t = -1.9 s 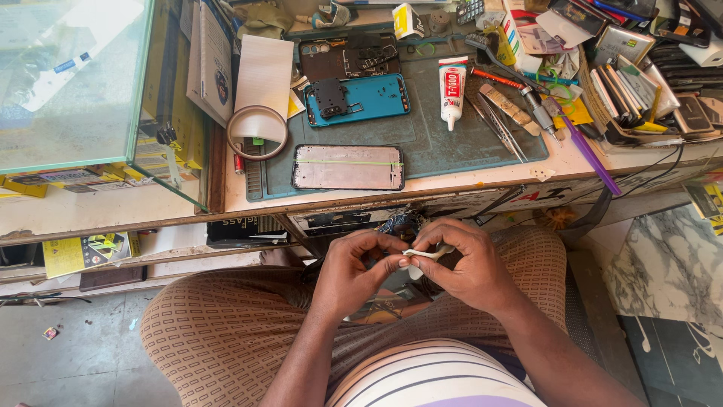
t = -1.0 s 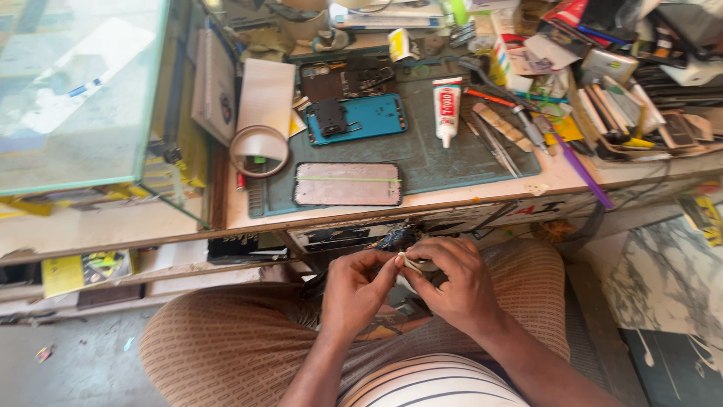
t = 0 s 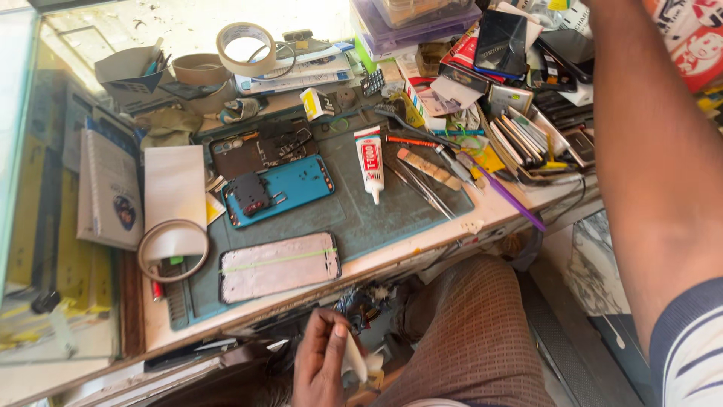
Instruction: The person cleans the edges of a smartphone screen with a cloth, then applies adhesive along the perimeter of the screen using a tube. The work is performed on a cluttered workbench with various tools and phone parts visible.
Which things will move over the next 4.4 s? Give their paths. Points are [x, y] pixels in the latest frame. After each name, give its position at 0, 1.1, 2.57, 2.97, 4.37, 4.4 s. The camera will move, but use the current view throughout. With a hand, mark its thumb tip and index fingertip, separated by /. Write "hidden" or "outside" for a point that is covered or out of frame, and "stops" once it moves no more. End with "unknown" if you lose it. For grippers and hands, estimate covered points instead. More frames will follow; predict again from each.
off-white cleaning cloth: [355, 357] [315, 383] [351, 392] [349, 383] [339, 360] [340, 359]
small clear spray bottle: hidden [407, 317] [410, 363] [410, 354] hidden hidden
left hand: [340, 323]/[348, 330] [325, 381]/[322, 342] [378, 403]/[376, 379] [374, 388]/[372, 365] [360, 359]/[355, 351] [363, 360]/[357, 350]
right hand: [531, 17]/[549, 0] [408, 346]/[370, 275] [381, 377]/[408, 367] [384, 372]/[401, 352] [444, 113]/[455, 66] [444, 113]/[455, 66]

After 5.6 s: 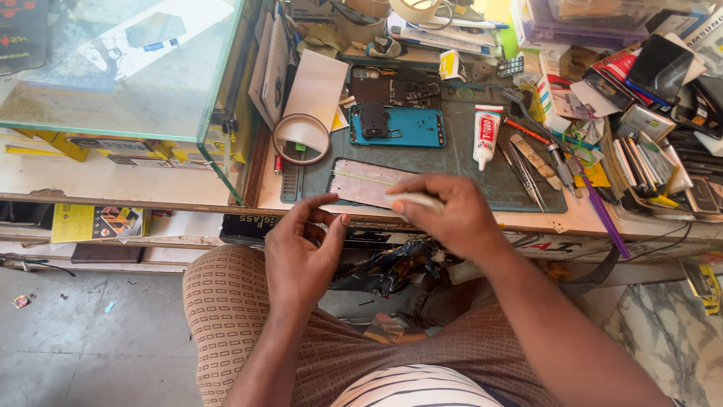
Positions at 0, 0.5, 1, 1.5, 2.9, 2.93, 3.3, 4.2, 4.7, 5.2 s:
off-white cleaning cloth: [418, 201] [392, 168] [402, 167] [401, 164] [347, 174] [347, 173] [352, 175] [354, 173] [368, 171] [370, 178]
left hand: [344, 219]/[335, 203] [345, 206]/[326, 187] [337, 191]/[335, 179] [337, 195]/[338, 185] [341, 199]/[342, 185] stops
right hand: [398, 209]/[395, 197] [374, 166]/[377, 159] [382, 166]/[384, 158] [376, 166]/[378, 157] [346, 176]/[354, 169] [345, 175]/[354, 169] [345, 179]/[352, 170] [346, 178]/[353, 170] [352, 177]/[354, 169] [353, 182]/[353, 173]

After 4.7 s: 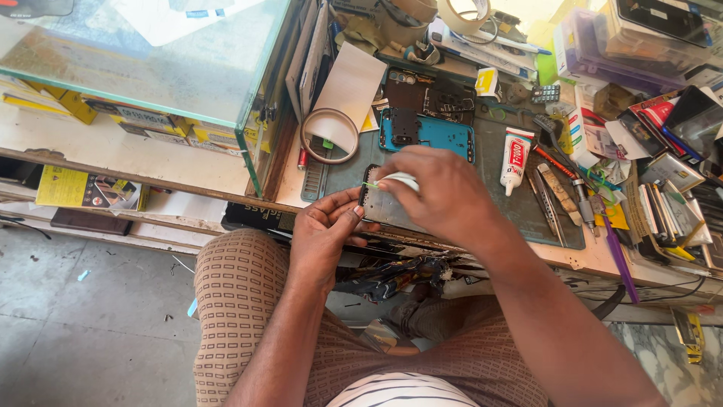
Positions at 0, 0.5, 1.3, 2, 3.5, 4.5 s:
right hand: [383, 185]/[384, 177] [382, 190]/[382, 180] [373, 189]/[378, 179] stops

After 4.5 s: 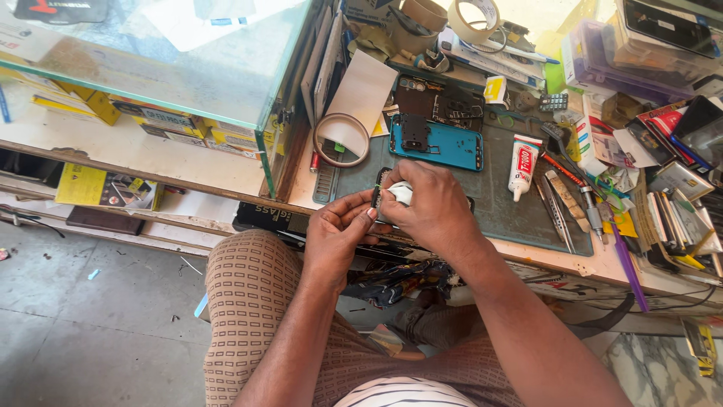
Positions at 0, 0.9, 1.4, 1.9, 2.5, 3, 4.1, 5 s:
off-white cleaning cloth: [400, 192] [400, 193] [477, 200] [489, 244] [617, 330] [611, 359] [533, 389] [560, 373]
phone screen frame with green rubber band: [418, 203] [423, 205] [423, 206] [421, 206] [523, 269] [535, 291] [528, 299] [487, 306]
left hand: [374, 210]/[376, 194] [374, 211]/[376, 194] [373, 210]/[374, 194] [369, 207]/[370, 193] [439, 248]/[448, 237] [466, 274]/[468, 249] [509, 244]/[504, 235] [421, 259]/[428, 259]
right hand: [381, 194]/[392, 185] [381, 196]/[392, 188] [456, 196]/[459, 193] [456, 260]/[477, 192] [559, 330]/[600, 256] [555, 353]/[604, 293] [580, 360]/[498, 329] [505, 374]/[552, 316]

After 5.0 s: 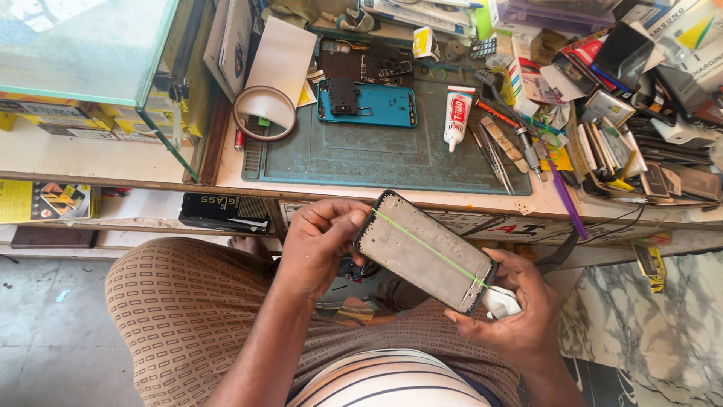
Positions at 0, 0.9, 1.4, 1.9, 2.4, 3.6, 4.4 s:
off-white cleaning cloth: [500, 303] [497, 303] [492, 299] [487, 297] [489, 296] [494, 297] [475, 219]
phone screen frame with green rubber band: [426, 251] [424, 259] [420, 257] [417, 253] [420, 254] [422, 260] [388, 196]
left hand: [355, 215]/[366, 214] [361, 226]/[368, 228] [356, 225]/[366, 227] [352, 224]/[363, 222] [361, 229]/[367, 224] [360, 230]/[369, 234] [334, 193]/[337, 187]
right hand: [450, 313]/[490, 251] [447, 313]/[486, 252] [443, 312]/[480, 251] [441, 307]/[476, 250] [443, 307]/[480, 248] [447, 312]/[480, 250] [448, 244]/[460, 168]

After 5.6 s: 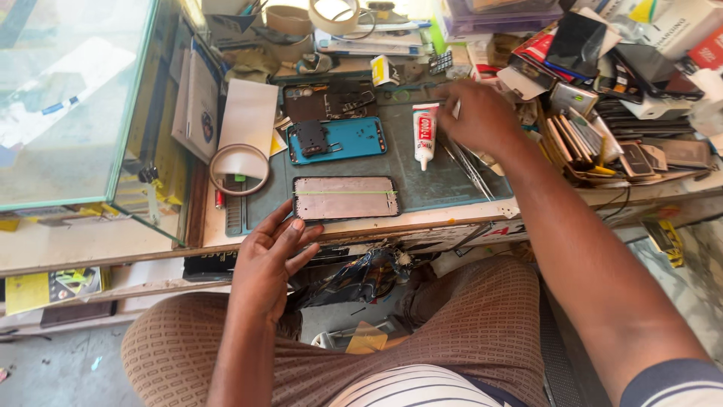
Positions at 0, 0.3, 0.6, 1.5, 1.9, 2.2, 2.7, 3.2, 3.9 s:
off-white cleaning cloth: [456, 109] [489, 118] stops
phone screen frame with green rubber band: [346, 198] [357, 208] stops
red and white T-7000 glue tube: [425, 133] [429, 131] [433, 122] [420, 277] [407, 301] [398, 315] [410, 325] [455, 286] [447, 189]
small white glue cap: [424, 165] [429, 165] [451, 154] [369, 296] [361, 321] [345, 318] [330, 333] [320, 313] [347, 286]
left hand: [299, 223]/[292, 204] [308, 223]/[299, 206] [308, 223]/[301, 208] [369, 315]/[368, 289] [363, 336]/[360, 323] [355, 316]/[333, 330] [323, 332]/[327, 364] [316, 322]/[322, 326] [359, 285]/[346, 288]
right hand: [436, 114]/[441, 93] [413, 140]/[437, 106] [430, 123]/[442, 96] [439, 281]/[441, 248] [437, 293]/[420, 272] [428, 325]/[417, 303] [448, 341]/[432, 315] [494, 320]/[477, 290] [464, 193]/[464, 178]

